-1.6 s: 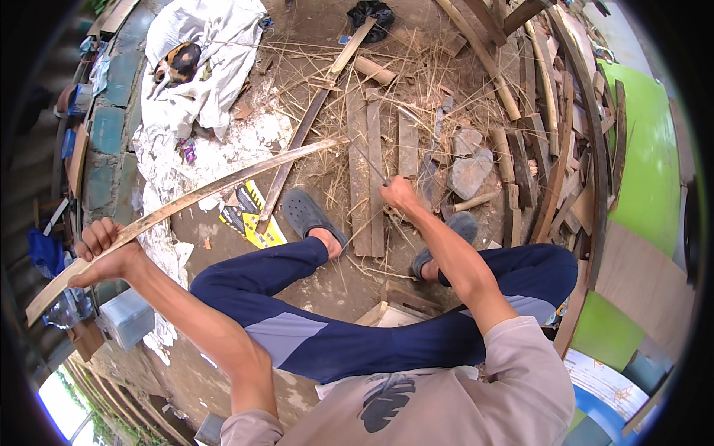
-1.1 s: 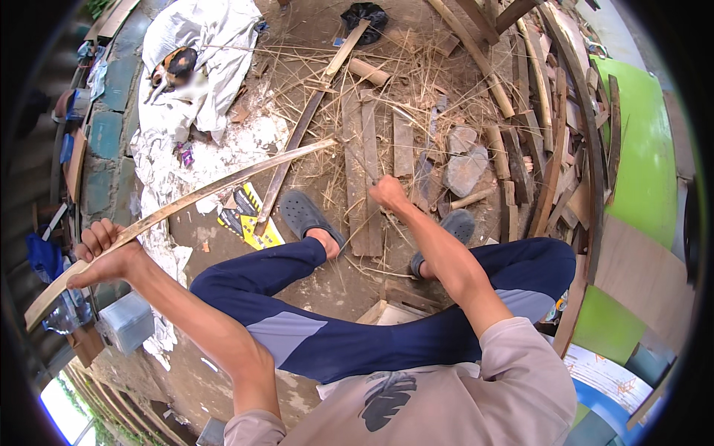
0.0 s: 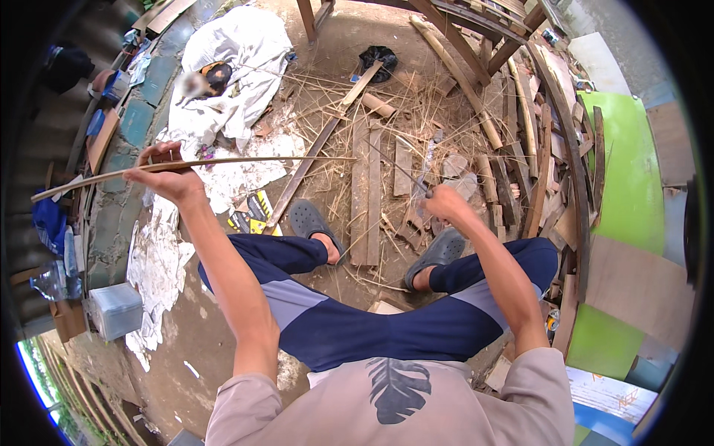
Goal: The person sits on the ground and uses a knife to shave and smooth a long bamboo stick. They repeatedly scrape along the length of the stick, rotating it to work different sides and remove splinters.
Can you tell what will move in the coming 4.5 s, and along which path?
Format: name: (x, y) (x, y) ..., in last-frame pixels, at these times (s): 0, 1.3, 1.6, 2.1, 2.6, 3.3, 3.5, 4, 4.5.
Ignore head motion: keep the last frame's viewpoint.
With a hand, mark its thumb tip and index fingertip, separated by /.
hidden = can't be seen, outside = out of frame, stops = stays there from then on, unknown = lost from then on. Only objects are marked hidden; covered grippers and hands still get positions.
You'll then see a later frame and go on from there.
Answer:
long split bamboo stick: (212, 162) (228, 180) (284, 153) (327, 110) (361, 87) (390, 85) (394, 82) (421, 96) (332, 101)
long knife with wooden handle: (408, 175) (400, 176) (387, 141) (415, 153) (444, 137) (433, 141) (415, 148) (399, 143) (452, 135)
left hand: (122, 184)/(154, 150) (129, 182)/(165, 153) (195, 108)/(235, 109) (284, 65)/(335, 58) (346, 48)/(343, 45) (378, 3)/(368, 23) outside/(383, 16) outside outside
right hand: (422, 202)/(435, 213) (390, 195)/(400, 200) (383, 193)/(387, 186) (391, 221)/(402, 206) (397, 208)/(417, 198) (406, 210)/(417, 195) (412, 222)/(412, 205) (435, 223)/(411, 215) (431, 171)/(432, 174)

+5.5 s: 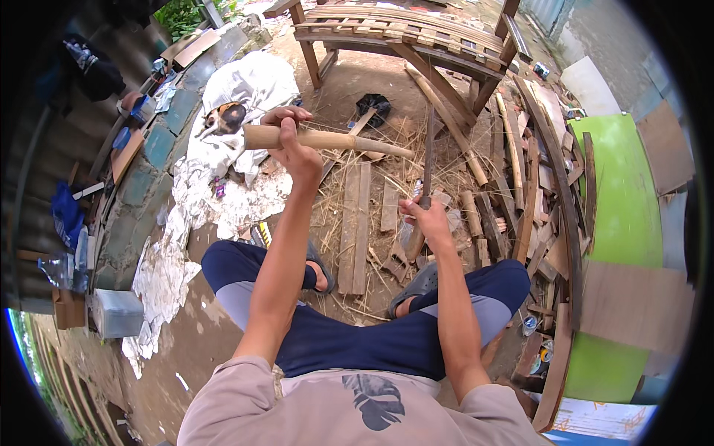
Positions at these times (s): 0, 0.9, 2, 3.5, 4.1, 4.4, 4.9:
long split bamboo stick: (340, 140) (359, 170) (365, 165) (343, 170) stops
long knife with wooden handle: (428, 167) (372, 186) (386, 180) (320, 205) (384, 191) (367, 187) (374, 189)
left hand: (285, 118)/(287, 114) (280, 209)/(292, 212) (286, 214)/(289, 215) (242, 196)/(265, 207) (244, 198)/(263, 207) (248, 202)/(264, 210) (242, 198)/(259, 209)
right hand: (407, 201)/(411, 204) (376, 225)/(385, 231) (395, 220)/(400, 222) (357, 241)/(364, 238) (388, 227)/(393, 230) stops

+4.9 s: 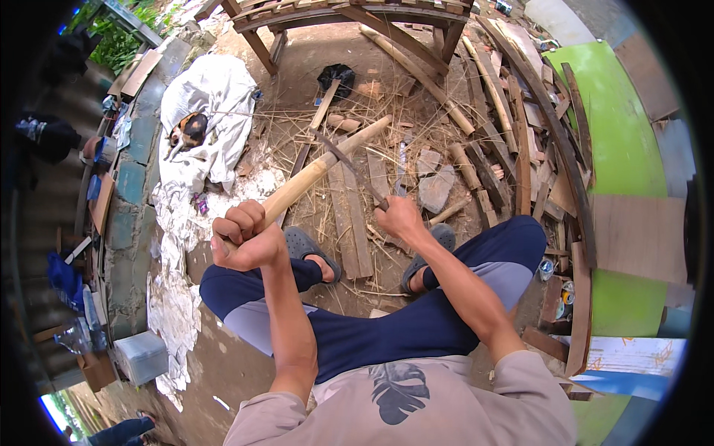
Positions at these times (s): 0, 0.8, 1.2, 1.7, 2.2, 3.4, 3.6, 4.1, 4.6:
long split bamboo stick: (318, 167) (316, 170) (314, 171) (312, 175) (312, 175) (304, 202) (303, 196) (302, 190) (320, 200)
long knife with wooden handle: (357, 173) (332, 178) (326, 191) (326, 196) (330, 192) (343, 183) (351, 170) (362, 161) (385, 160)
left hand: (213, 237)/(236, 240) (207, 232)/(230, 241) (202, 240)/(226, 244) (201, 247)/(227, 245) (191, 256)/(224, 246) (224, 287)/(248, 248) (231, 267)/(238, 245) (275, 222)/(234, 237) (293, 238)/(259, 257)
right hand: (376, 211)/(383, 213) (359, 224)/(367, 221) (356, 228)/(363, 223) (361, 222)/(369, 222) (363, 221)/(368, 219) (360, 226)/(370, 230) (360, 216)/(372, 223) (364, 206)/(374, 217) (353, 178)/(353, 186)

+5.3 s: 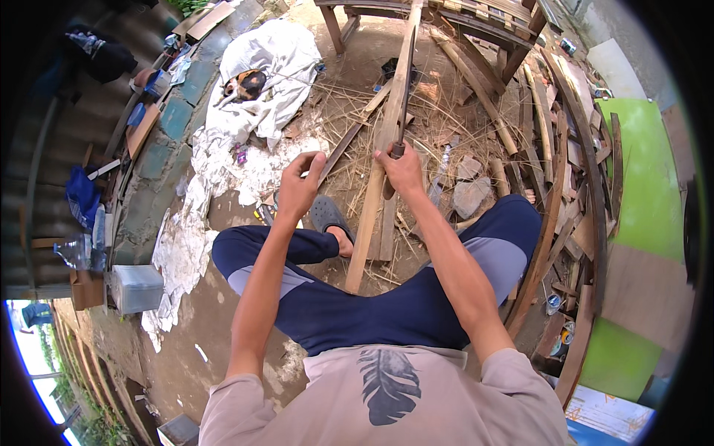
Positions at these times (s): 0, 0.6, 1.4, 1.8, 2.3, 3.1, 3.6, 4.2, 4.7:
long split bamboo stick: (386, 139) (336, 107) (264, 140) (278, 152) (283, 164) (280, 164) (276, 169) (278, 165) (278, 164)
long knife with wooden handle: (403, 111) (386, 115) (392, 194) (370, 202) (384, 212) (364, 198) (355, 198) (380, 211) (399, 219)
left hand: (323, 157)/(324, 157) (340, 88)/(346, 108) (260, 134)/(280, 129) (242, 136)/(268, 149) (251, 135)/(255, 158) (245, 140)/(252, 160) (242, 146)/(248, 165) (243, 140)/(250, 160) (244, 137)/(251, 156)
right hand: (379, 154)/(390, 155) (383, 165)/(392, 165) (386, 215)/(398, 228) (374, 225)/(384, 234) (386, 232)/(392, 238) (374, 228)/(380, 233) (373, 230)/(381, 233) (386, 233)/(392, 237) (401, 241)/(405, 250)

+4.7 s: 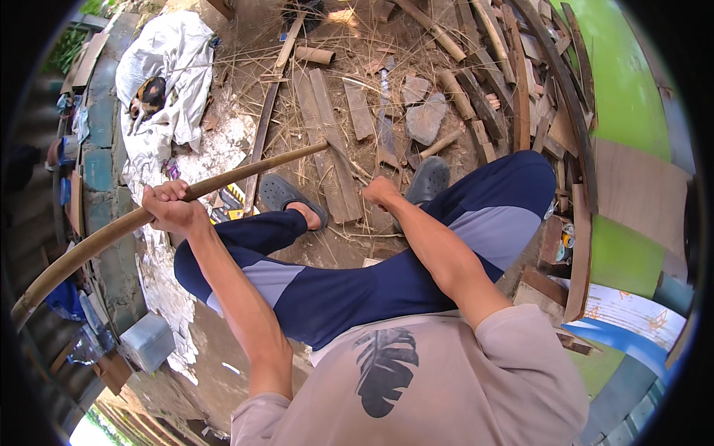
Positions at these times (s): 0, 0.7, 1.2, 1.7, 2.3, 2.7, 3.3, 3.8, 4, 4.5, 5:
long split bamboo stick: (192, 192) (197, 197) (200, 188) (204, 189) (205, 191) (202, 190) (192, 190) (197, 182) (197, 183) (190, 191) (168, 199)
long knife with wooden handle: (354, 171) (305, 173) (349, 167) (333, 165) (328, 168) (339, 164) (330, 169) (346, 163) (297, 169) (350, 166) (335, 162)
left hand: (143, 187)/(161, 203) (151, 195)/(168, 213) (154, 185)/(170, 206) (164, 186)/(176, 210) (164, 194)/(175, 214) (160, 187)/(174, 208) (146, 181)/(164, 197) (148, 173)/(164, 189) (148, 174)/(163, 189) (128, 203)/(162, 193) (129, 233)/(156, 196)
right hand: (365, 193)/(372, 201) (335, 198)/(344, 195) (364, 189)/(371, 189) (363, 185)/(371, 185) (359, 188)/(366, 191) (367, 186)/(371, 184) (349, 192)/(358, 198) (362, 189)/(371, 194) (334, 195)/(344, 196) (368, 190)/(375, 198) (345, 187)/(365, 196)

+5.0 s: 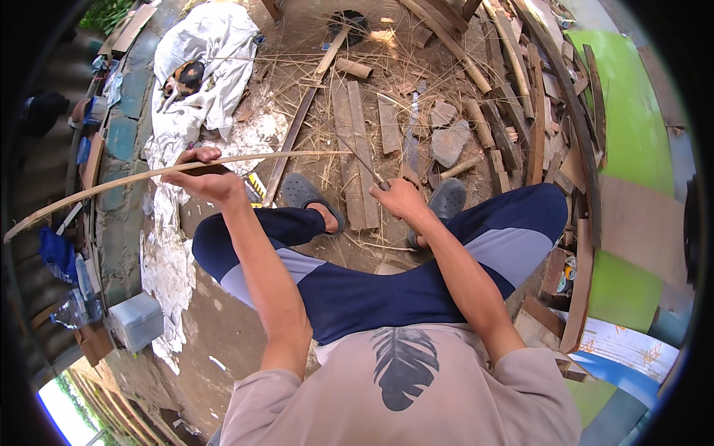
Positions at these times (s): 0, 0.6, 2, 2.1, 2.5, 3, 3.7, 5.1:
long split bamboo stick: (206, 163) (201, 195) (213, 204) (209, 206) (212, 204) (210, 194) (209, 191) (217, 168)
long knife with wooden handle: (366, 166) (278, 195) (269, 170) (279, 167) (299, 154) (299, 156) (316, 148) (330, 141)
left hand: (159, 185)/(194, 157) (142, 234)/(162, 181) (189, 262)/(223, 190) (188, 261)/(221, 193) (182, 260)/(214, 193) (174, 253)/(205, 192) (170, 249)/(200, 191) (153, 239)/(186, 188)
right hand: (373, 191)/(388, 203) (317, 233)/(336, 231) (319, 212)/(335, 215) (321, 206)/(338, 211) (331, 190)/(349, 203) (335, 186)/(355, 202) (340, 181)/(354, 197) (338, 163)/(352, 184)

